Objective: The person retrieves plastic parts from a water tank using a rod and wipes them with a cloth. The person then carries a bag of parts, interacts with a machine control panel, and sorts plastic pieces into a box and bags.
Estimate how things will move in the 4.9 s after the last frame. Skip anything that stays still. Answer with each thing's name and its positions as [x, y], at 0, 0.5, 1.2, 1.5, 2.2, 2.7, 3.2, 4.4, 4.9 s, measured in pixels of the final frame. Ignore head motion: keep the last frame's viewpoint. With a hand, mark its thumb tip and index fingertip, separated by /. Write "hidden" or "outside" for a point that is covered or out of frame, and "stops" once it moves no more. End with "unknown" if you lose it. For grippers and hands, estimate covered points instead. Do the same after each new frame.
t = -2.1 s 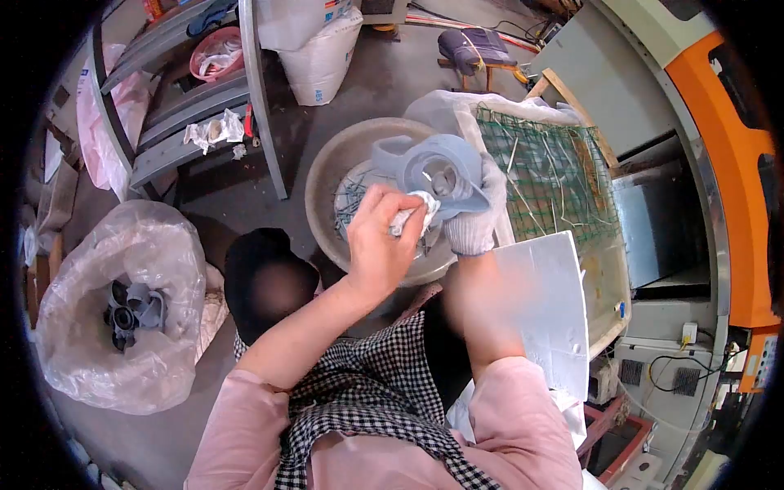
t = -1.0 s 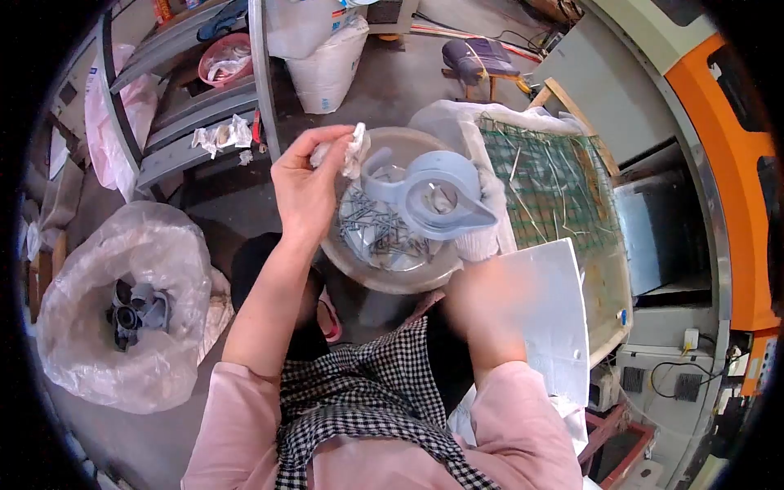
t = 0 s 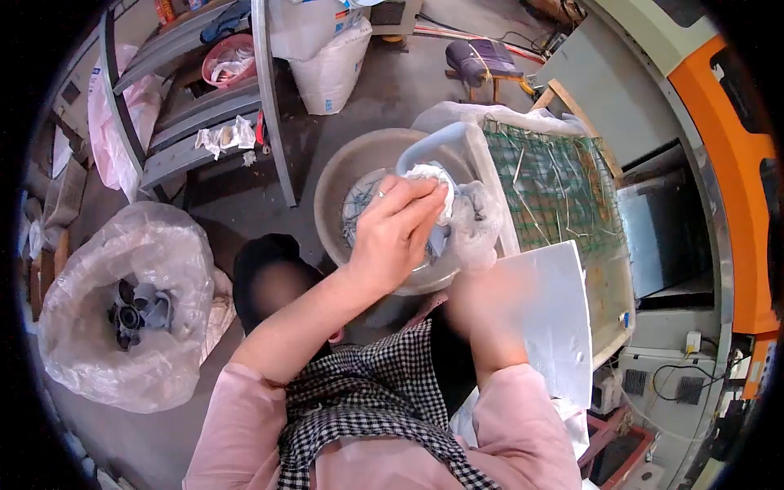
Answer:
blue-gray plastic jug top with handle: [439, 208] [440, 207] [521, 209] [512, 209] [407, 271] [413, 270] [442, 256] [438, 268] [438, 268]
crumpled white wiping cloth: [431, 187] [369, 168] [335, 171] [341, 168] [379, 201] [371, 208] [329, 158] [408, 236] [397, 251]
left hand: [432, 207]/[442, 190] [361, 164]/[370, 153] [321, 165]/[329, 152] [326, 165]/[332, 150] [367, 213]/[376, 199] [372, 206]/[371, 195] [321, 153]/[327, 145] [414, 234]/[413, 223] [395, 248]/[393, 246]
right hand: [447, 199]/[451, 203] [474, 205]/[468, 211] [489, 201]/[488, 183] [509, 198]/[507, 179] [423, 265]/[449, 267] [431, 253]/[447, 254] [468, 243]/[470, 242] [495, 225]/[486, 220] [456, 357]/[461, 361]

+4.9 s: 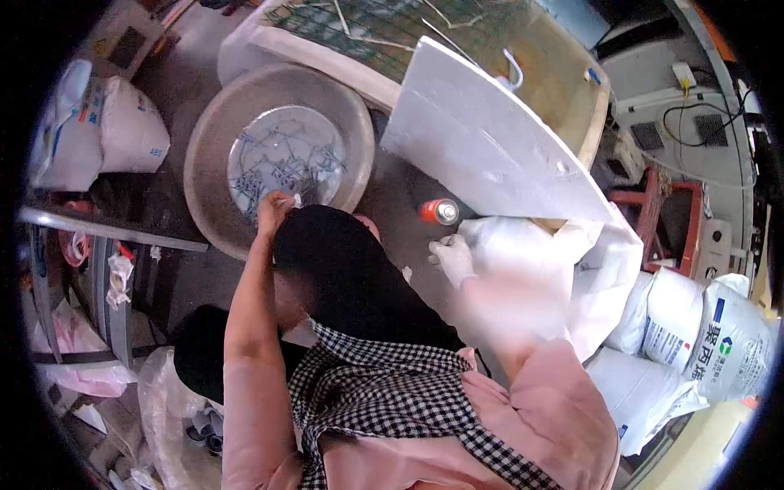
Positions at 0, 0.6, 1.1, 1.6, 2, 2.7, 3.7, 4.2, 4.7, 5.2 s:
crumpled white wiping cloth: [295, 200] [288, 191] [280, 145] [329, 150] [373, 155] [360, 166] hidden hidden hidden [300, 128]
orange spray can: [440, 212] [432, 200] [415, 168] [421, 195] [424, 218] [423, 211] [442, 222] [424, 203] [423, 203] [449, 204]
left hand: [290, 200]/[287, 200] [283, 184]/[285, 184] [285, 156]/[275, 138] [329, 147]/[339, 135] [361, 158]/[363, 152] [363, 166]/[362, 155] [371, 152]/[373, 146] [381, 153]/[383, 151] [380, 155]/[382, 153] [295, 124]/[302, 116]
right hand: [429, 247]/[440, 244] [419, 206]/[439, 186] [408, 179]/[434, 141] [397, 199]/[427, 135] [400, 227]/[410, 152] [399, 219]/[409, 153] [391, 187]/[384, 150] [401, 195]/[396, 155] [397, 192]/[398, 154] [435, 214]/[461, 189]

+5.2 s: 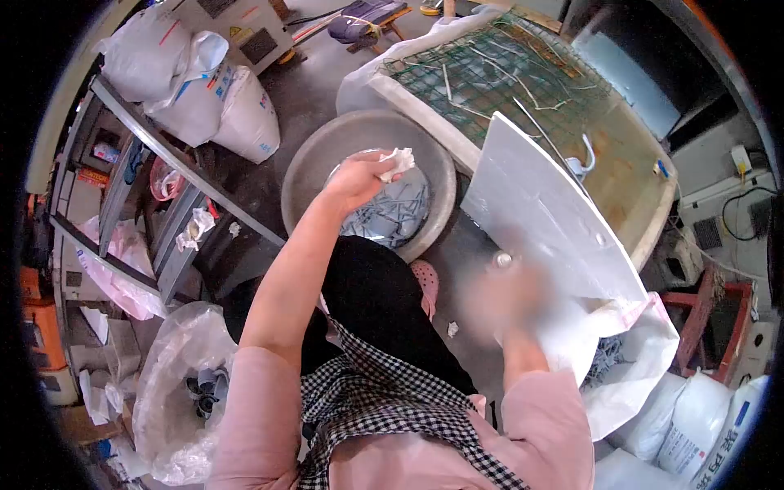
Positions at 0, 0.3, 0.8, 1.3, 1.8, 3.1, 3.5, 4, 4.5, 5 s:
blue-gray plastic jug top with handle: [385, 223] [385, 223] [385, 223] [368, 228] [338, 169] [311, 179] [337, 163] [356, 151] [345, 147] [330, 151]
crumpled white wiping cloth: [397, 163] [356, 166] [279, 174] [272, 177] [258, 172] [271, 175] [249, 186] [278, 185] [269, 179] [296, 170]
orange spray can: [503, 265] [505, 271] [499, 282] hidden hidden hidden hidden hidden hidden hidden
left hand: [394, 158]/[401, 155] [348, 159]/[360, 156] [270, 173]/[279, 168] [262, 177]/[272, 172] [250, 173]/[259, 165] [277, 213]/[268, 180] [253, 223]/[235, 192] [291, 225]/[274, 191] [284, 216]/[262, 182] [307, 213]/[298, 177]
right hand: [489, 271]/[517, 254] [489, 276]/[516, 260] [484, 304]/[500, 302] [366, 219]/[370, 206] [339, 180]/[347, 149] [318, 188]/[321, 158] [334, 181]/[335, 142] [348, 166]/[351, 135] [335, 160]/[344, 132] [329, 165]/[341, 139]

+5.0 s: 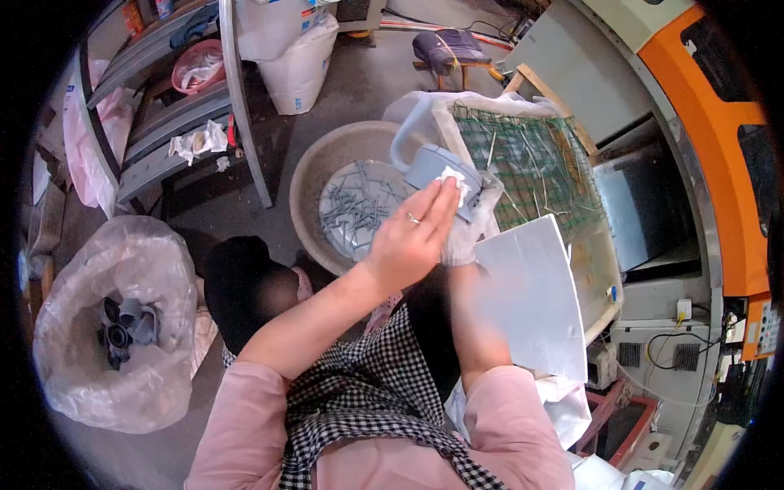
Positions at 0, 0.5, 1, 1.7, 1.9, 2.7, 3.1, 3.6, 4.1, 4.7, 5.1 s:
blue-gray plastic jug top with handle: [439, 171] [455, 179] [447, 173] [439, 174] [448, 180] [462, 180] [459, 179] [419, 222] [403, 234] [412, 225] [403, 232]
crumpled white wiping cloth: [454, 185] [423, 166] [457, 166] [476, 184] [407, 138] [403, 149] [377, 121] [297, 154] [286, 136] [344, 185] [344, 188]
left hand: [436, 224]/[456, 193] [390, 191]/[409, 156] [433, 206]/[460, 172] [439, 214]/[469, 183] [378, 172]/[390, 136] [377, 192]/[401, 154] [348, 160]/[373, 126] [283, 174]/[297, 149] [281, 160]/[289, 133] [324, 209]/[345, 181] [322, 210]/[346, 191]
right hand: [442, 186]/[461, 172] [443, 193]/[470, 166] [464, 186]/[462, 166] [428, 199]/[450, 174] [438, 202]/[456, 183] [469, 185]/[448, 171] [459, 180]/[448, 166] [460, 204]/[447, 201] [396, 255]/[412, 228] [444, 195]/[435, 201] [432, 203]/[425, 203]

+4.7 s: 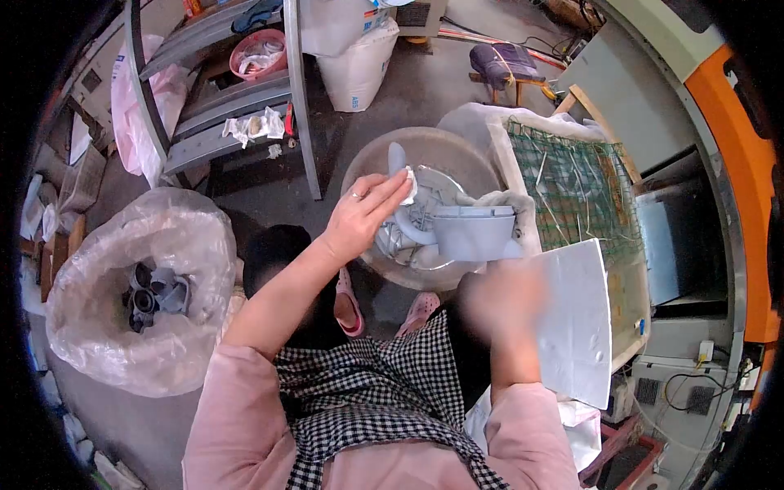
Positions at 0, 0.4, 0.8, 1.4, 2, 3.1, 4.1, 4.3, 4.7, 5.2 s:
blue-gray plastic jug top with handle: [472, 233] [463, 238] [478, 222] [465, 201] [440, 197] [443, 184] [429, 240] [430, 237] hidden hidden
crumpled white wiping cloth: [408, 186] [406, 189] [341, 176] [206, 140] [217, 138] [217, 138] [217, 138] [217, 138] [217, 138] hidden
folded white cloth: [247, 127] [247, 127] [247, 127] [247, 127] [241, 128] [241, 122] [388, 181] [431, 196] [525, 245] [529, 275]
left hand: [384, 207]/[409, 183] [382, 208]/[408, 193] [323, 178]/[338, 167] [207, 144]/[201, 138] [242, 134]/[235, 119] [237, 125]/[240, 127] [379, 179]/[390, 177] [431, 195]/[428, 191] [521, 226]/[527, 218] [540, 265]/[543, 263]
right hand: [504, 208]/[494, 213] [493, 215]/[485, 214] [507, 198]/[498, 192] [491, 193]/[490, 182] [458, 186]/[466, 171] [459, 177]/[462, 171] [430, 247]/[446, 232] [435, 236]/[448, 220] [526, 250]/[538, 235] [529, 307]/[547, 297]

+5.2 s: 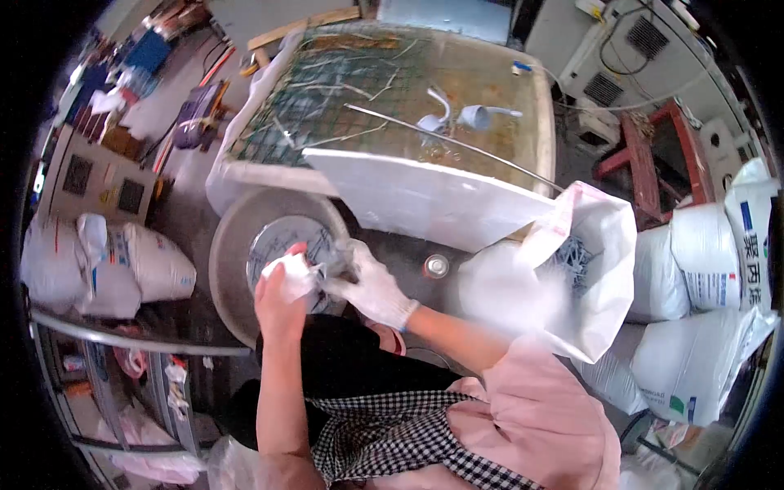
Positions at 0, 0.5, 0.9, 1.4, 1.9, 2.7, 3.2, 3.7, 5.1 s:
folded white cloth: [292, 274] [306, 273] [295, 282] [292, 277] [311, 286] [310, 293] [321, 287] [314, 300] [325, 304]
long metal rod: [456, 143] [456, 143] [446, 143] [540, 121] [590, 175] [506, 149] [593, 143] [614, 167] [581, 176]
blue-gray plastic jug top with handle: [475, 116] [475, 116] [475, 116] [475, 116] [475, 116] [475, 116] [482, 124] [480, 137] [441, 164]
left hand: [278, 266]/[288, 250] [302, 256]/[307, 258] [289, 268]/[295, 271] [286, 260]/[292, 262] [308, 272]/[311, 274] [304, 280]/[310, 280] [319, 273]/[323, 276] [311, 287]/[315, 290] [323, 292]/[326, 294]
right hand: [331, 283]/[343, 243] [553, 154]/[554, 151] [551, 191]/[550, 188] [649, 163]/[645, 146] [655, 216]/[655, 205] [563, 174]/[561, 167] [662, 180]/[659, 171] [672, 187]/[671, 185] [634, 186]/[631, 182]

